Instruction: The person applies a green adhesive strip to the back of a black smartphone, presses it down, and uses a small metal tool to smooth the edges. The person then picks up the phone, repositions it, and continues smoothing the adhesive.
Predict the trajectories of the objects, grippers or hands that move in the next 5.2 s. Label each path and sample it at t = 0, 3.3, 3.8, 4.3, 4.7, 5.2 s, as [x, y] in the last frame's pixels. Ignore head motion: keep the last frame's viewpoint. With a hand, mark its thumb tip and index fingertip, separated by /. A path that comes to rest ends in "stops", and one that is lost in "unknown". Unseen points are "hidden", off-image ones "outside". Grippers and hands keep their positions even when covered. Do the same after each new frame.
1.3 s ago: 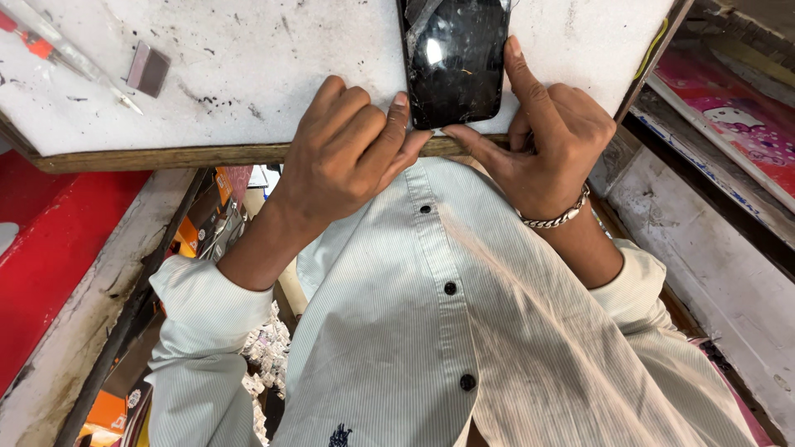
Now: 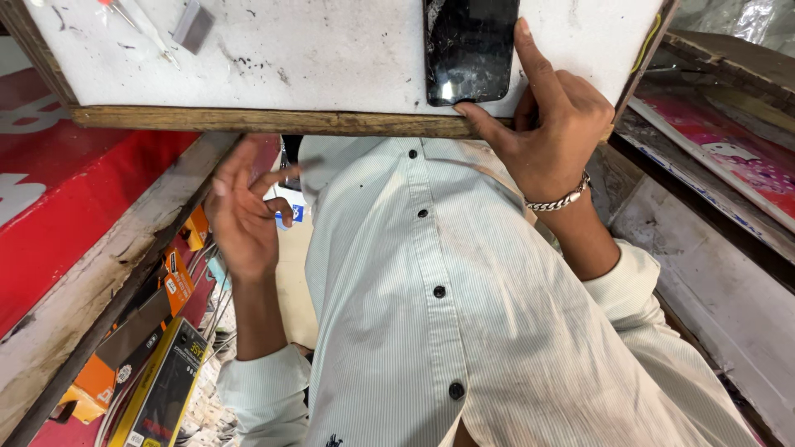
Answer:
cracked black smartphone: [471, 27] hidden [471, 48] [476, 45] [483, 50] [485, 47]
small metal wire spool with green label: hidden hidden [530, 140] [532, 139] [530, 138] [559, 135]
right hand: [461, 109]/[521, 23] [580, 229]/[593, 208] [458, 123]/[517, 59] [457, 122]/[519, 56] [456, 121]/[517, 56] [499, 106]/[526, 77]

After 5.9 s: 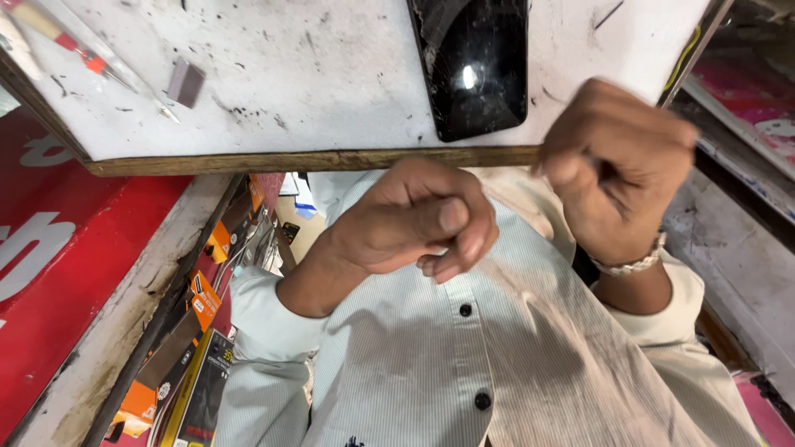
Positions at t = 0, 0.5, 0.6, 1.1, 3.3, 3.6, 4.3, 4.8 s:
cracked black smartphone: [473, 52] [473, 52] [473, 52] [473, 52] [472, 35] [474, 38] stops
small metal wire spool with green label: [566, 172] [556, 182] [569, 152] [573, 195] [602, 15] [593, 46] [613, 17] [593, 47]
left hand: [447, 204]/[457, 252] [476, 155]/[477, 143] [473, 175]/[463, 175] [409, 210]/[445, 248] [382, 29]/outside [383, 11]/outside [380, 20]/outside [391, 10]/outside
right hand: [540, 161]/[547, 164] [499, 178]/[504, 150] [503, 179]/[530, 139] [537, 217]/[540, 194] [563, 39]/[542, 12] [560, 49]/[534, 19] [582, 46]/outside [560, 21]/[542, 4]

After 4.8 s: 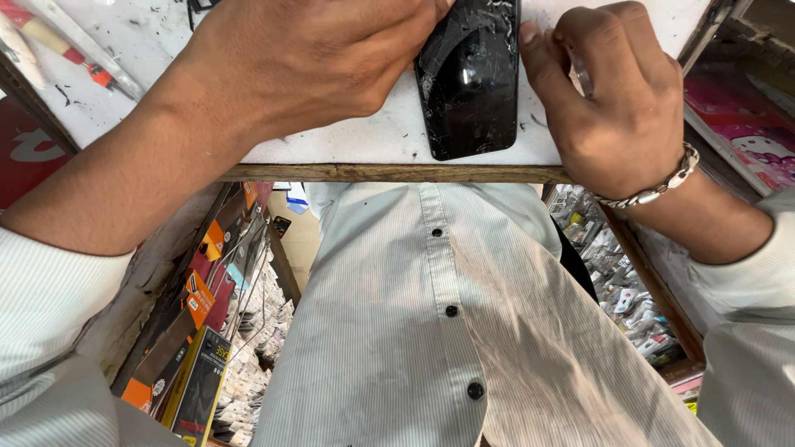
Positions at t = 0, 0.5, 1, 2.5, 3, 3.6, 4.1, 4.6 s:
small metal wire spool with green label: [579, 75] [578, 80] outside [538, 161] [538, 158] [542, 151] hidden hidden
left hand: [390, 32]/outside [403, 34]/[408, 13] [403, 59]/[415, 46] [445, 20]/outside [433, 48]/[448, 8] [285, 100]/[271, 119] [480, 84]/[437, 2] [519, 124]/[530, 36]
right hand: [549, 48]/[532, 32] [539, 65]/[532, 55] [596, 38]/[556, 11] [504, 157]/[490, 147] [500, 157]/[490, 146] [501, 149]/[493, 143] [501, 146]/[496, 140] [502, 148]/[501, 139]

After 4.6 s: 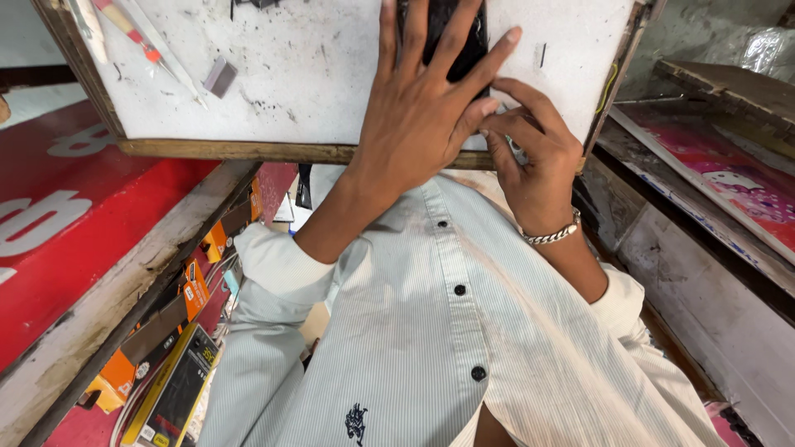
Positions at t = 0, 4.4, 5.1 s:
left hand: [497, 98]/[503, 26] outside unknown
right hand: [486, 128]/[484, 116] [483, 108]/[474, 103] [479, 110]/[470, 102]

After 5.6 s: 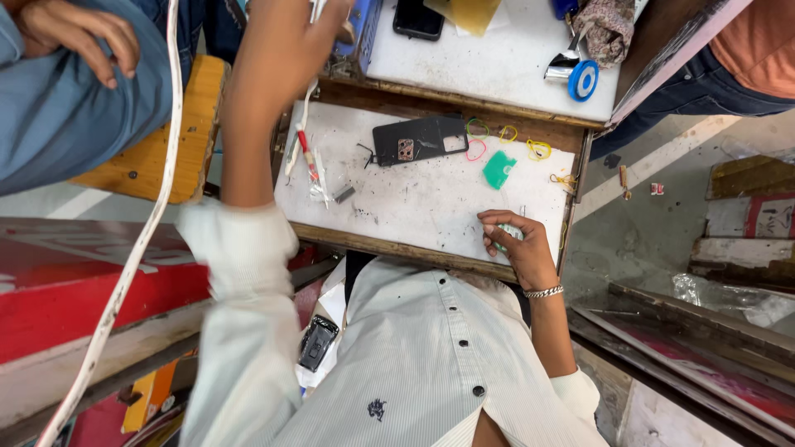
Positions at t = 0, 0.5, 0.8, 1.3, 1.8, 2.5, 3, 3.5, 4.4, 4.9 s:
small metal wire spool with green label: [507, 233] [508, 234] [509, 235] [509, 232] [502, 207] [501, 198] [503, 201] [500, 199] [500, 195] hidden
right hand: [487, 228]/[482, 222] [487, 230]/[483, 225] [487, 230]/[483, 225] [489, 227]/[484, 223] [482, 199]/[480, 194] [480, 186]/[481, 181] [481, 187]/[481, 184] [480, 189]/[479, 184] [479, 187]/[479, 182] [483, 225]/[475, 215]

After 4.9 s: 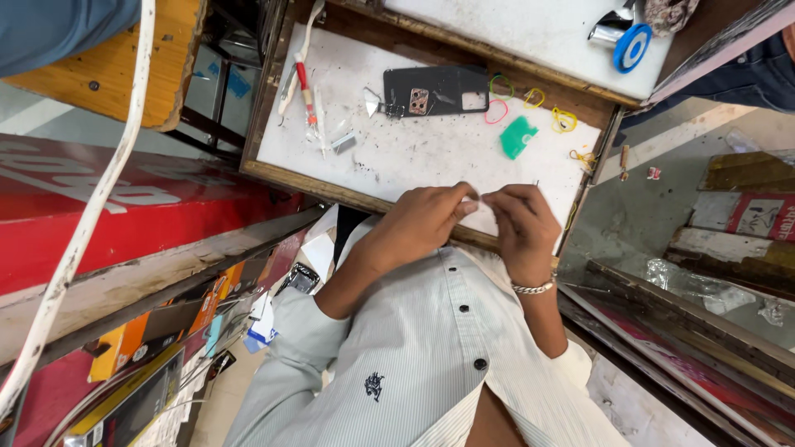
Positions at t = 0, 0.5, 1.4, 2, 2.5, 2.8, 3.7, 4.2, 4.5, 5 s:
left hand: [475, 210]/[474, 199] [395, 230]/[391, 253] outside [268, 17]/[285, 39] [358, 132]/[357, 122] [484, 200]/[485, 174] [444, 195]/[442, 216] [415, 179]/[414, 205] [390, 158]/[396, 183] [491, 186]/[487, 147]
right hand: [496, 203]/[491, 193] [589, 171]/[592, 168] [484, 216]/[480, 209] [482, 207]/[477, 200] [472, 195]/[467, 186] [484, 202]/[479, 186] [495, 193]/[493, 183] [564, 177]/[565, 165] [594, 168]/[600, 158] [499, 187]/[498, 172]

